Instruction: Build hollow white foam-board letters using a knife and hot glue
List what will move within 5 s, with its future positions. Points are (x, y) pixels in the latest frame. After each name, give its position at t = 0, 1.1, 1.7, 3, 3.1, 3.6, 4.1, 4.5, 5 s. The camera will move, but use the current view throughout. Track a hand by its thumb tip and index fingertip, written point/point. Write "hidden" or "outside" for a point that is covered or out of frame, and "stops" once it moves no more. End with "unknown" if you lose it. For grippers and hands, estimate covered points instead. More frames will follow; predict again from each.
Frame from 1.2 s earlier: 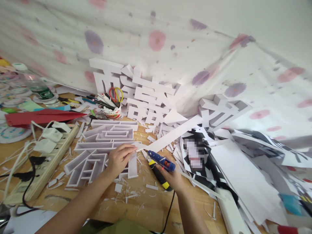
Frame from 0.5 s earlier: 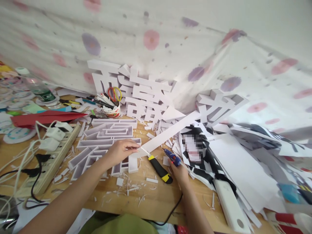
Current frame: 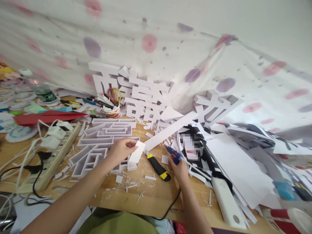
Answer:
left hand: (137, 146)/(137, 145) (139, 144)/(135, 147) (128, 145)/(129, 144) (132, 148)/(133, 147) (132, 148)/(133, 147) (132, 150)/(134, 147) (133, 165)/(134, 146) stops
right hand: (170, 157)/(174, 157) (143, 155)/(145, 160) (139, 158)/(142, 161) (137, 158)/(139, 162) (137, 157)/(138, 162) (136, 157)/(137, 162) stops

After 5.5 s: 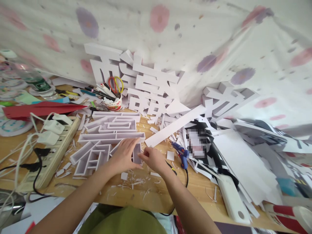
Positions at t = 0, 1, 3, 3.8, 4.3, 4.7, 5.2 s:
short white foam strip: (140, 151) (141, 154) (142, 157) (142, 160) stops
right hand: (141, 153)/(145, 158) (140, 148)/(140, 143) (148, 158)/(140, 162) (142, 157)/(141, 161) stops

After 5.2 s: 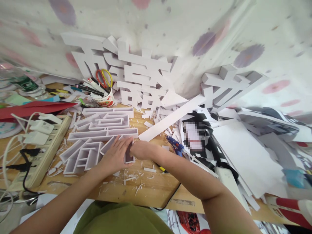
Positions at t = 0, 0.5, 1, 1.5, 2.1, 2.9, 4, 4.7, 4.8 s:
short white foam strip: (134, 158) hidden hidden hidden (134, 152) stops
left hand: (132, 161)/(134, 139) (131, 161)/(134, 139) (131, 161)/(134, 139) (131, 161)/(134, 139) (132, 159)/(136, 141) (131, 160)/(135, 141) (131, 159)/(135, 141) (134, 159)/(133, 132) (134, 159)/(132, 132)
right hand: (135, 155)/(134, 159) (133, 159)/(132, 162) (132, 158)/(132, 160) (135, 158)/(128, 163) (145, 151)/(139, 152) (135, 152)/(133, 145) (137, 157)/(132, 150) (135, 146)/(135, 143) (131, 147)/(134, 142)

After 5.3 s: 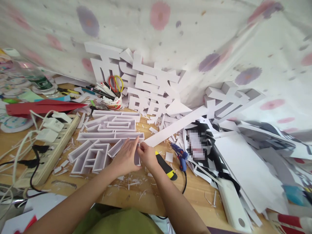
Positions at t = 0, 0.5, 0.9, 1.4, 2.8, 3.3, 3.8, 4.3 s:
short white foam strip: (139, 156) (139, 156) (139, 157) (139, 155) (141, 154) (140, 156) (155, 154) (164, 154)
hollow white foam-board character: (108, 139) (108, 139) (108, 139) (108, 139) (112, 139) (111, 139) (120, 130) (132, 127)
left hand: (139, 163)/(140, 137) (139, 163)/(141, 137) (139, 162)/(143, 140) (138, 163)/(142, 139) (88, 139)/(86, 138) (82, 138)/(83, 136) (90, 142)/(94, 136) (103, 143)/(101, 135)
right hand: (139, 148)/(141, 152) (138, 147)/(137, 149) (137, 147)/(138, 150) (138, 153)/(139, 153) (145, 145)/(143, 147) (137, 155)/(138, 147) (152, 149)/(153, 137) (161, 143)/(159, 133)

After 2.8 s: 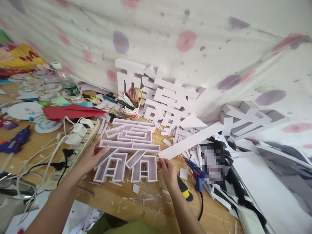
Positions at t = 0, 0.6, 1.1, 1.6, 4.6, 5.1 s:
short white foam strip: (156, 168) (157, 171) (177, 177) (189, 179) hidden (183, 177)
hollow white foam-board character: (129, 149) (129, 150) (142, 145) (156, 144) (141, 161) (158, 142)
left hand: (109, 147)/(105, 145) (106, 147)/(105, 144) (116, 153)/(117, 146) (127, 155)/(124, 146) unknown
right hand: (160, 159)/(157, 161) (153, 168)/(152, 159) (171, 166)/(172, 153) (181, 161)/(177, 149) (171, 176)/(183, 168) (178, 157)/(177, 152)

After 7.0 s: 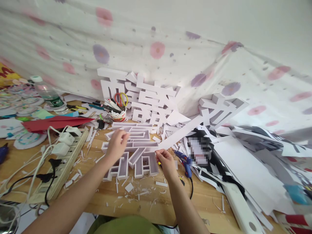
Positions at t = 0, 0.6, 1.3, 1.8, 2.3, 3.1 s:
flat white foam character cutout: (153, 105) (153, 105) (153, 105) (153, 105) (153, 105) (157, 95)
left hand: (129, 135)/(127, 140) (150, 151)/(150, 151) (160, 154)/(158, 160) (107, 140)/(108, 143) (85, 156)/(84, 151) (118, 130)/(114, 122)
right hand: (156, 151)/(157, 155) (162, 161)/(161, 162) (159, 154)/(160, 157) (168, 120)/(167, 118) (169, 107)/(170, 104) (186, 91)/(188, 95)

